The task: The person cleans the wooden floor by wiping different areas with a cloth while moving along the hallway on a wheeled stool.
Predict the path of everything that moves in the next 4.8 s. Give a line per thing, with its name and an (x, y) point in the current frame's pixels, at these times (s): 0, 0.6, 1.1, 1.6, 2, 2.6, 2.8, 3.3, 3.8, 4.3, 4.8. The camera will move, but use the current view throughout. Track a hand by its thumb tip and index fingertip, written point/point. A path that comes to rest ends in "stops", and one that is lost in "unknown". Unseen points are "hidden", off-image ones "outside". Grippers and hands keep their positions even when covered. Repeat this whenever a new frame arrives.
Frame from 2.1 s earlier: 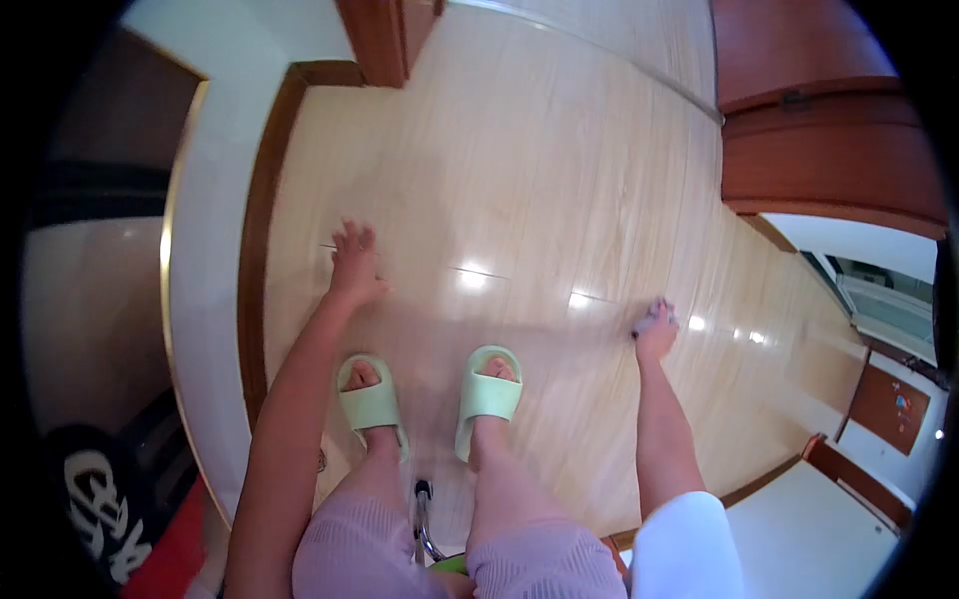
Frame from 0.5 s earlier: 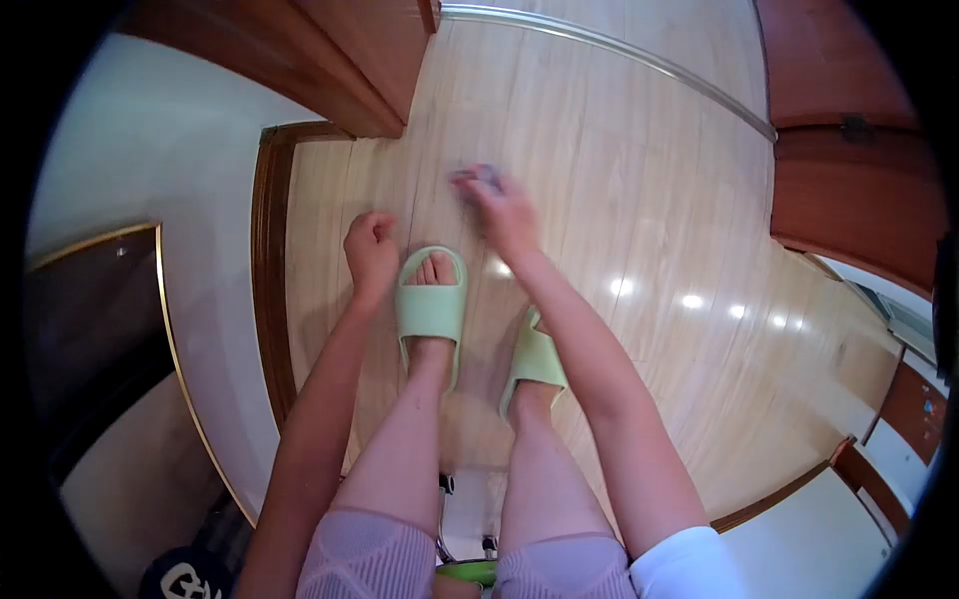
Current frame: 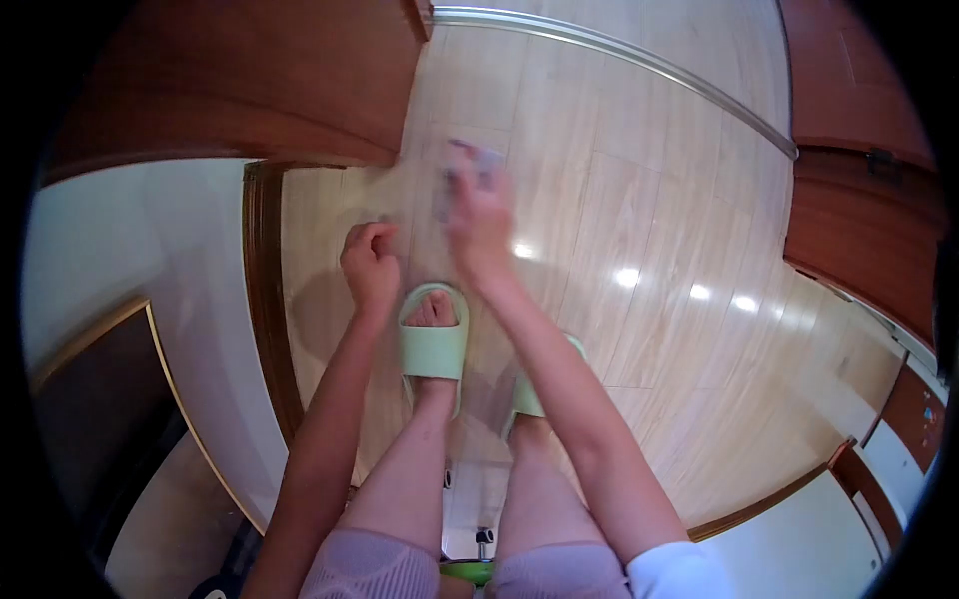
gray cleaning cloth: (472, 169) (671, 255) (540, 85) (538, 66) (555, 46) (711, 247) (603, 158) (745, 291) (758, 233) (698, 89) (798, 192)
left hand: (378, 244)/(386, 231) (410, 214)/(419, 199) (476, 192)/(468, 146) (503, 178)/(479, 113) (502, 192)/(478, 112) (499, 197)/(485, 119) (493, 195)/(481, 120) (639, 157)/(636, 126) (657, 157)/(653, 128) stops
right hand: (466, 188)/(463, 150) (661, 244)/(674, 216) (538, 105)/(536, 72) (527, 77)/(523, 56) (541, 59)/(541, 33) (722, 241)/(720, 235) (599, 176)/(604, 162) (750, 283)/(748, 279) (748, 240)/(761, 219) (699, 98)/(696, 87) (788, 186)/(800, 176)

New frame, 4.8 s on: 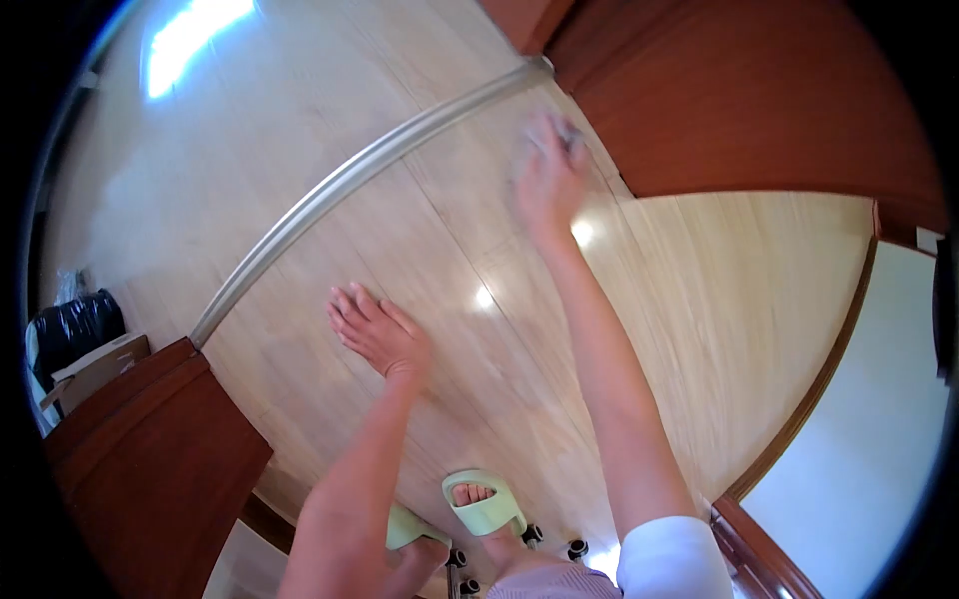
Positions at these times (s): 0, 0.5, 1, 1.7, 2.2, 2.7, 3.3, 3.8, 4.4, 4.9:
gray cleaning cloth: (557, 141) (638, 252) (447, 224) (498, 280) (631, 282) (573, 357) (427, 418) (640, 363) (683, 324) (555, 386)
left hand: (386, 303)/(355, 285) (384, 301)/(353, 284) (383, 301)/(353, 283) (386, 300)/(353, 284) (389, 304)/(354, 287) (410, 453)/(365, 420) (416, 457)/(366, 417) (415, 455)/(364, 414) (412, 456)/(363, 413) (408, 451)/(364, 410)
right hand: (538, 150)/(542, 120) (627, 263)/(642, 228) (446, 238)/(447, 209) (499, 300)/(491, 270) (613, 289)/(620, 262) (566, 365)/(562, 341) (441, 437)/(425, 425) (631, 371)/(631, 351) (675, 329)/(683, 301) (551, 393)/(558, 376)

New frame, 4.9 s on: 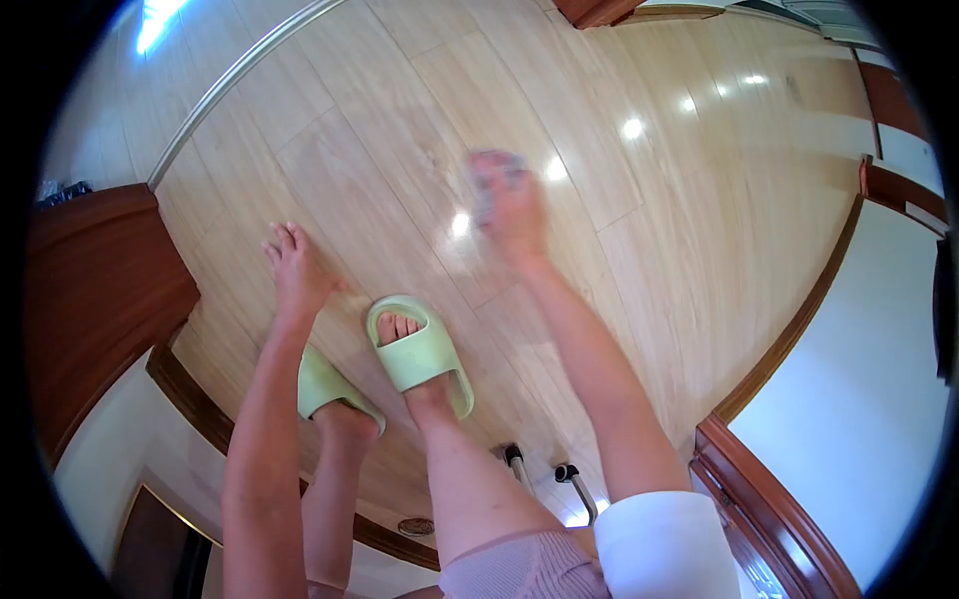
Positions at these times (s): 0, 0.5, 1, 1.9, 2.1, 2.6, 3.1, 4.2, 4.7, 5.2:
gray cleaning cloth: (494, 180) (405, 194) (585, 235) (420, 208) (376, 203) (646, 241) (581, 216) (585, 267) (615, 251) (687, 452)
left hand: (334, 284)/(290, 222) (334, 282)/(289, 225) (337, 284)/(289, 221) (337, 283)/(289, 223) (335, 282)/(289, 223) (336, 281)/(290, 224) (354, 278)/(319, 219) (434, 281)/(384, 216) (408, 294)/(386, 265) (349, 516)/(335, 482)
right hand: (487, 178)/(500, 177) (390, 203)/(400, 185) (586, 246)/(585, 211) (406, 232)/(400, 209) (370, 227)/(365, 203) (642, 251)/(644, 222) (575, 240)/(570, 212) (579, 271)/(571, 239) (613, 231)/(602, 218) (714, 444)/(676, 448)

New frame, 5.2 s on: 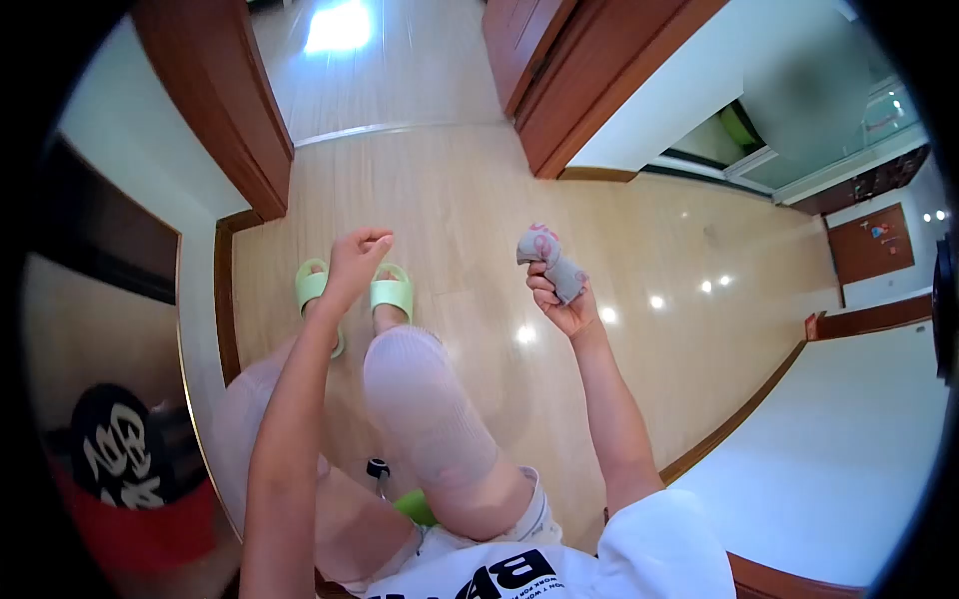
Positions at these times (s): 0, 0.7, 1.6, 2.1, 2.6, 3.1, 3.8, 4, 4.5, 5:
gray cleaning cloth: (550, 262) (512, 322) (422, 299) (558, 285) (445, 342) (406, 274) (394, 232) (459, 207) (421, 271) (530, 273)
left hand: (389, 240)/(388, 235) (524, 366)/(516, 345) (426, 304)/(414, 296) (558, 297)/(556, 276) (454, 345)/(438, 336) (411, 277)/(400, 270) (403, 230)/(392, 226) (465, 213)/(458, 203) (429, 282)/(420, 272) (532, 286)/(531, 268)
right hand: (563, 259)/(540, 247) (537, 311)/(530, 324) (612, 362)/(620, 360) (606, 354)/(618, 353) (591, 351)/(605, 349) stops

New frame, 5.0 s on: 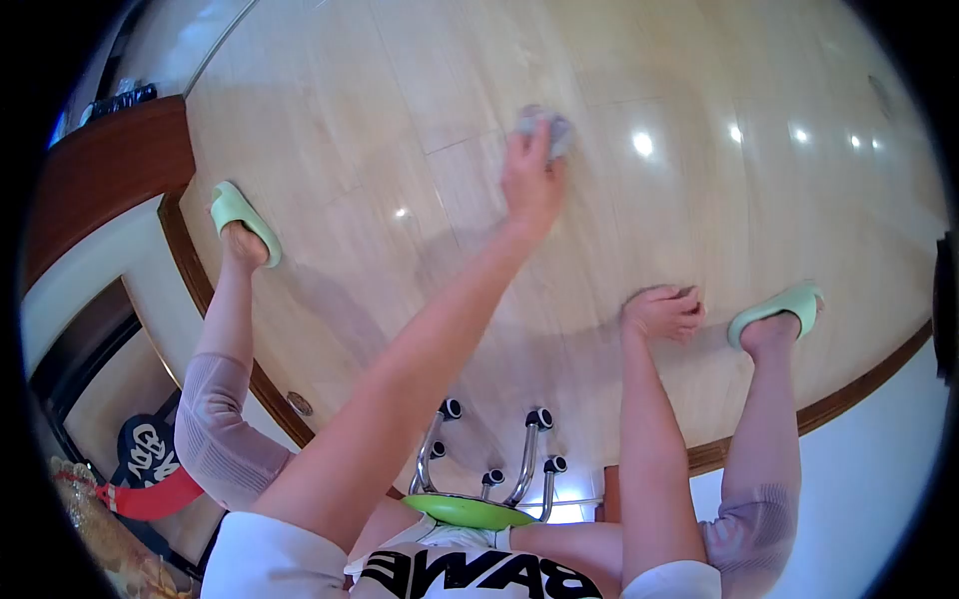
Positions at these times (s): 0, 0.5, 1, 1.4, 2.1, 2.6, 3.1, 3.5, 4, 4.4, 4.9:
gray cleaning cloth: (545, 132) (400, 346) (567, 225) (492, 316) (589, 231) (651, 124) (491, 328) (693, 164) (589, 272) (544, 312) (595, 179)
left hand: (554, 157)/(545, 121) (411, 338)/(393, 335) (587, 234)/(549, 228) (508, 316)/(477, 305) (606, 243)/(581, 219) (664, 147)/(646, 125) (501, 337)/(477, 328) (703, 194)/(674, 160) (605, 287)/(593, 257) (562, 330)/(535, 307) (597, 202)/(588, 163)
right hand: (677, 287)/(699, 290) (661, 279)/(688, 281) (744, 221)/(762, 218) (740, 233)/(761, 230) (736, 241)/(755, 238) (737, 246)/(758, 241) (733, 247)/(754, 243) stops

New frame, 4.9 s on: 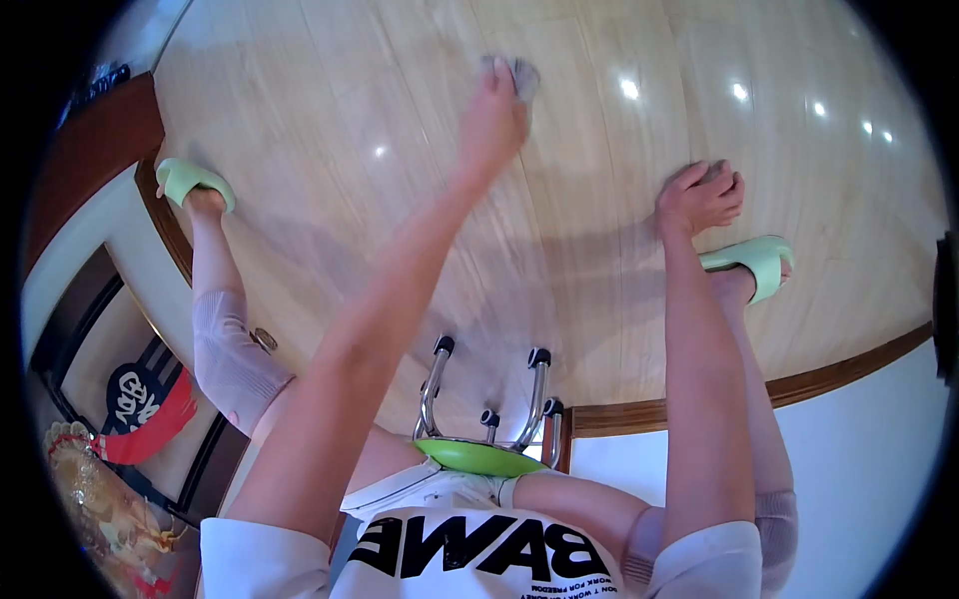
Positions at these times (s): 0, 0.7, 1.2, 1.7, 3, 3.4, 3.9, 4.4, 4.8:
gray cleaning cloth: (514, 79) (388, 116) (273, 216) (487, 6) outside outside hidden outside outside
left hand: (518, 105)/(503, 63) (405, 121)/(391, 115) (281, 214)/(274, 214) (512, 18)/outside outside outside unknown
right hand: (703, 164)/(726, 163) (703, 166)/(730, 165) (701, 173)/(728, 172) (711, 178)/(738, 175) (706, 200)/(734, 197) (775, 161)/(789, 169) (787, 157)/(800, 166) stops

